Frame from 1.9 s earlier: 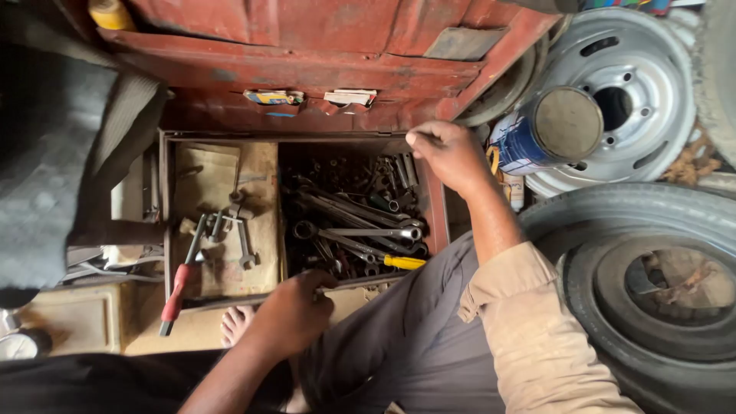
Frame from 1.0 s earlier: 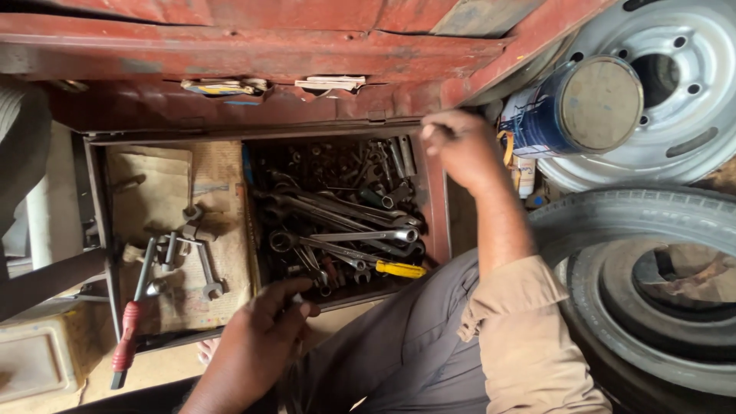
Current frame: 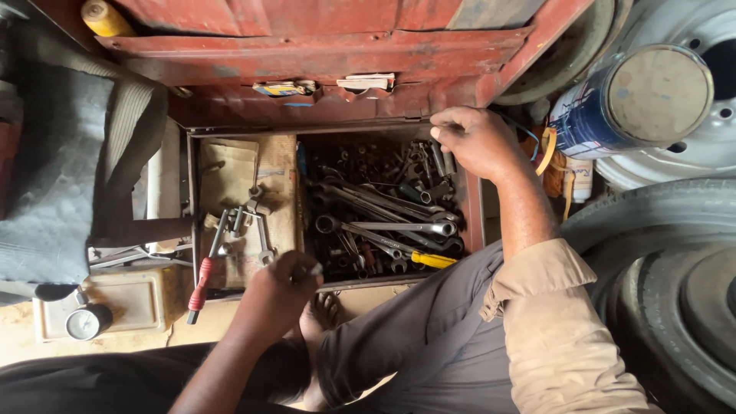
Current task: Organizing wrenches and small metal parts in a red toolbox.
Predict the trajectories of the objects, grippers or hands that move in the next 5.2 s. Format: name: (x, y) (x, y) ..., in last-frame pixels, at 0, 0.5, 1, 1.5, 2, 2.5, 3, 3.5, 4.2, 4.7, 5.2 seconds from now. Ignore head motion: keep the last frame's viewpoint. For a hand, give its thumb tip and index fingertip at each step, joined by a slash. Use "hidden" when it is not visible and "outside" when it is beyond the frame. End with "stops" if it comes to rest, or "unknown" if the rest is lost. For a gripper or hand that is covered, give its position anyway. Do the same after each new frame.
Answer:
small silver socket: (316, 270) (310, 280) (304, 291) (297, 304) (318, 233) (321, 220) (409, 155) (411, 148) (382, 208) hidden hidden
handful of small metal parts: hidden hidden hidden hidden hidden (269, 287) (289, 290) hidden hidden (281, 314) hidden
left hand: (318, 274)/(314, 263) (308, 302)/(302, 296) (292, 320)/(290, 309) (305, 327)/(277, 288) (280, 301)/(276, 280) (247, 270)/(278, 252) (283, 290)/(293, 278) (285, 291)/(293, 282) (292, 292)/(297, 280) (281, 267)/(284, 278) (311, 302)/(300, 296)
right hand: (433, 132)/(435, 121) (423, 140)/(424, 124) (391, 175)/(386, 156) (291, 255)/(289, 278) (317, 235)/(303, 223) (323, 203)/(324, 218) (404, 152)/(411, 156) (409, 148)/(410, 144) (381, 214)/(395, 207) (309, 275)/(310, 262) (323, 214)/(323, 208)

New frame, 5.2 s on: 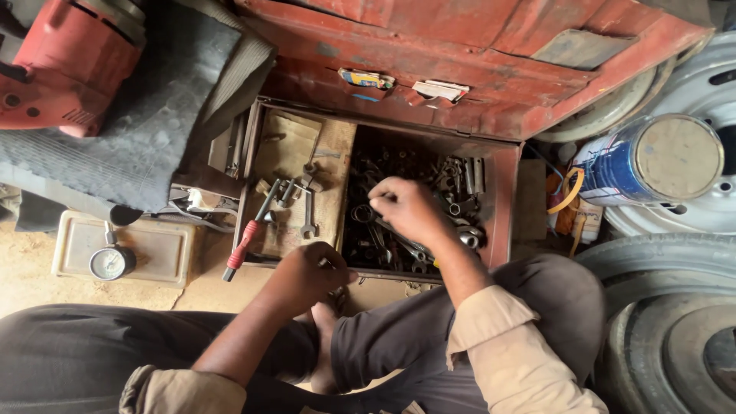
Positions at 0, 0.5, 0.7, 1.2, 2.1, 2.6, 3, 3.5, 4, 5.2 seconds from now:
hexagonal metal fitting: (315, 185) (320, 185) (330, 188) (378, 240) (356, 273) (362, 257) (365, 255) (364, 251) (506, 156) hidden
handful of small metal parts: hidden hidden hidden hidden hidden hidden hidden (333, 276) hidden (306, 250)
left hand: (351, 275)/(339, 270) (332, 286)/(336, 277) (324, 267)/(329, 260) (346, 234)/(365, 243) (348, 305)/(353, 274) (345, 274)/(349, 248) (345, 257)/(351, 260) (343, 235)/(359, 257) (331, 242)/(323, 260) (338, 246)/(329, 257)
right hand: (374, 202)/(373, 198) (316, 194)/(324, 176) (326, 195)/(332, 180) (380, 256)/(387, 233) (371, 282)/(374, 257) (377, 278)/(374, 252) (377, 277)/(374, 257) (369, 270)/(370, 244) (504, 162)/(513, 153) (508, 139)/(510, 135)

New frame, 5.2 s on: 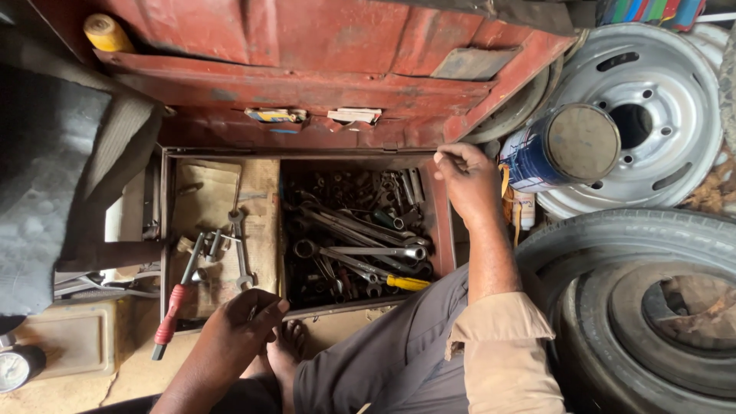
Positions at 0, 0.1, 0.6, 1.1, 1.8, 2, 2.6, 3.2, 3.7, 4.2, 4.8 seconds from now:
bunch of long steel wrenches: (357, 228) (357, 228) (357, 228) (357, 228) (357, 228) (357, 228) (357, 228) (347, 219) (352, 215) (358, 175) (346, 170)
left hand: (285, 302)/(281, 313) (285, 302)/(281, 311) (288, 303)/(285, 310) (289, 303)/(283, 310) (293, 304)/(285, 310) (293, 305)/(286, 311) (283, 314)/(286, 308) (293, 318)/(292, 307) (297, 312)/(296, 304) stops
right hand: (436, 156)/(438, 151) (438, 155)/(441, 150) (438, 155)/(438, 152) (438, 152)/(439, 146) (521, 130)/(472, 122) (505, 129)/(465, 126) (368, 225)/(372, 202) (356, 244)/(372, 218) (358, 233)/(363, 218) (351, 183)/(344, 166) (369, 178)/(383, 178)

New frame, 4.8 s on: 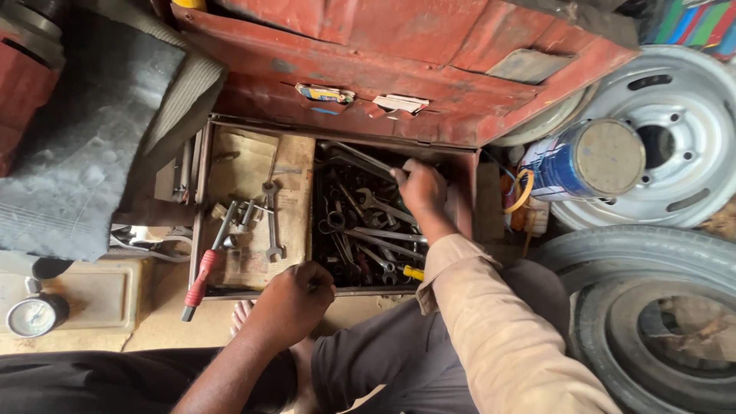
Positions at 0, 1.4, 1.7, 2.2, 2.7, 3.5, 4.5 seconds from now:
shiny ring wrench: (389, 235) (385, 163) (378, 166) (385, 195) stops
long offset ring wrench: (376, 241) (389, 165) (379, 169) (381, 191) (395, 190) (375, 192) (377, 209)
left hand: (329, 289)/(326, 286) (326, 281)/(325, 279) (325, 281)/(323, 278) (322, 280)/(320, 279) (323, 282)/(320, 280) (320, 282)/(319, 281) (318, 284)/(316, 274)
right hand: (396, 173)/(409, 175) (390, 165)/(396, 149) (397, 153)/(401, 160) (378, 242)/(382, 236) (392, 192)/(395, 186) (404, 204)/(402, 202) (394, 183)/(391, 175)

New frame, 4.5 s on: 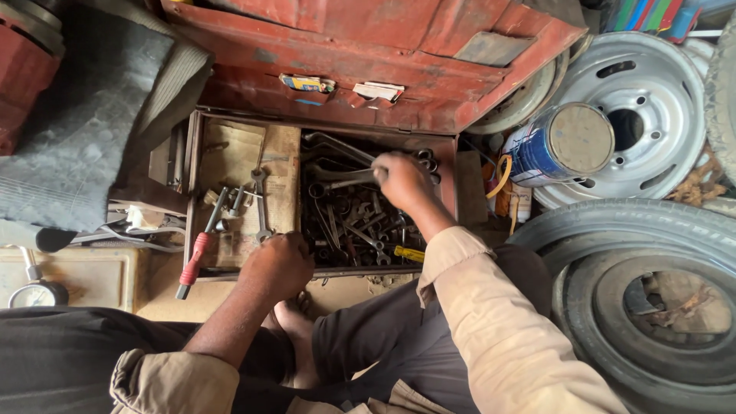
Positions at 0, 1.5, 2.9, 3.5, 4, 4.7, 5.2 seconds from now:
long offset ring wrench: (354, 182) (354, 182) (350, 171) (360, 188) (366, 166) (352, 169) (353, 167)
right hand: (377, 166)/(375, 159) (378, 213)/(375, 213) (364, 157)/(372, 155) (376, 190)/(370, 179) (375, 168)/(380, 167) (369, 175)/(360, 166) (363, 173)/(356, 164)

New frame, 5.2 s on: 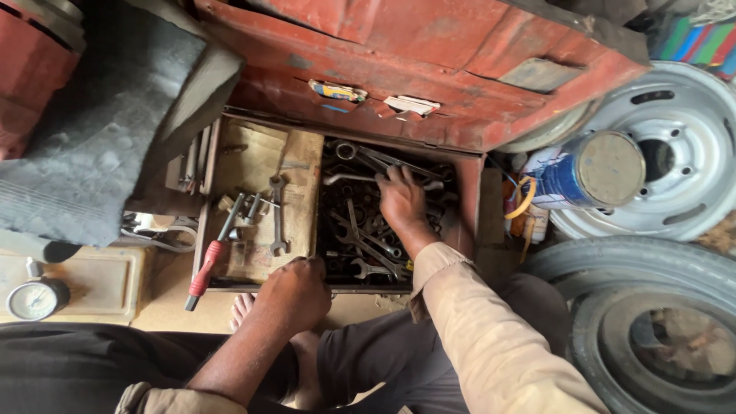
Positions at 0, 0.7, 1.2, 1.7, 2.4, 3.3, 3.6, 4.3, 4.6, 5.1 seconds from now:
green-handled screwdriver: hidden (407, 210) (410, 236) hidden hidden hidden hidden hidden hidden hidden
right hand: (385, 184)/(378, 174) (403, 214)/(416, 209) (418, 238)/(421, 225) (406, 233)/(408, 229) (394, 222)/(386, 198) (377, 224)/(367, 200) (385, 247)/(381, 244) (411, 228)/(404, 216) (391, 221)/(395, 208) (367, 264)/(364, 226)

